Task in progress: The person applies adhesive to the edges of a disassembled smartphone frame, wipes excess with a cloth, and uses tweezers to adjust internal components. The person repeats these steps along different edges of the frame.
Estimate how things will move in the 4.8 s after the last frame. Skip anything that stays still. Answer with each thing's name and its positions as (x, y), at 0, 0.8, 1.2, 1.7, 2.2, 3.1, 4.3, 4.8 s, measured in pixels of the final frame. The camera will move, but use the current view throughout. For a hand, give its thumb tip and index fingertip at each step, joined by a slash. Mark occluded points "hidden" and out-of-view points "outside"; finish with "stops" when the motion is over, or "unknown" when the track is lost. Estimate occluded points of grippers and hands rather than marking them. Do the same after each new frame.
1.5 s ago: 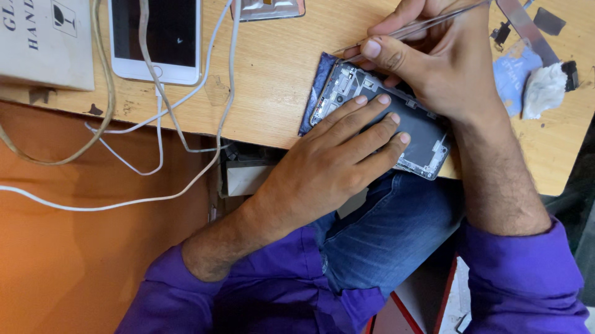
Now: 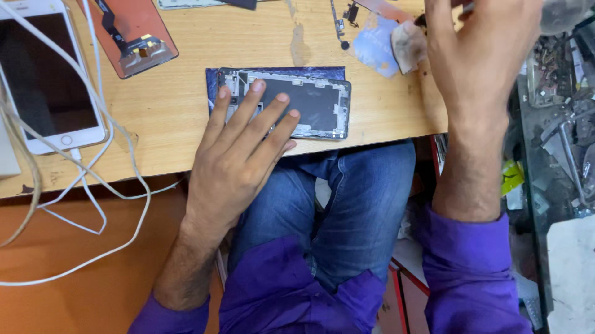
disassembled smartphone frame: (284, 105) (284, 105) (284, 105) (284, 105) (284, 105) (294, 78) (285, 75) (283, 77)
small white cloth: (408, 45) (353, 226) (351, 226) (386, 205) (315, 121) (310, 126) (324, 130) (320, 128)
left hand: (293, 144)/(295, 115) (362, 239)/(356, 225) (356, 237)/(350, 224) (352, 215)/(339, 206) (269, 128)/(248, 46) (262, 127)/(257, 48) (265, 129)/(255, 48) (263, 129)/(259, 56)

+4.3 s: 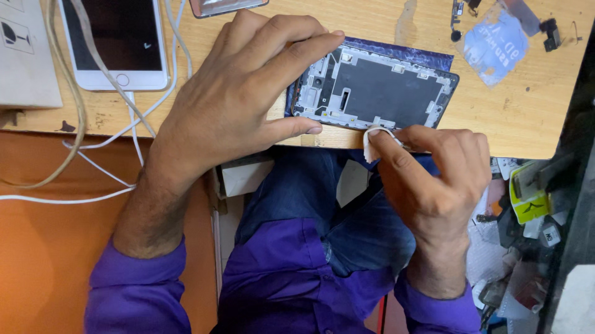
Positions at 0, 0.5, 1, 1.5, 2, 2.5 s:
disassembled smartphone frame: (374, 89) (371, 89) (373, 85) (387, 88) (385, 94) (369, 97)
small white cloth: (377, 141) (372, 138) (439, 134) (454, 116) (487, 120) (502, 116)
left hand: (318, 137)/(338, 39) (315, 135)/(340, 50) (330, 129)/(348, 119) (333, 127)/(348, 114) (332, 132)/(337, 116) (401, 132)/(399, 130)
right hand: (385, 147)/(375, 133) (378, 137)/(373, 130) (428, 121)/(438, 118) (453, 119)/(459, 116) (486, 128)/(493, 124) (504, 124)/(507, 118)

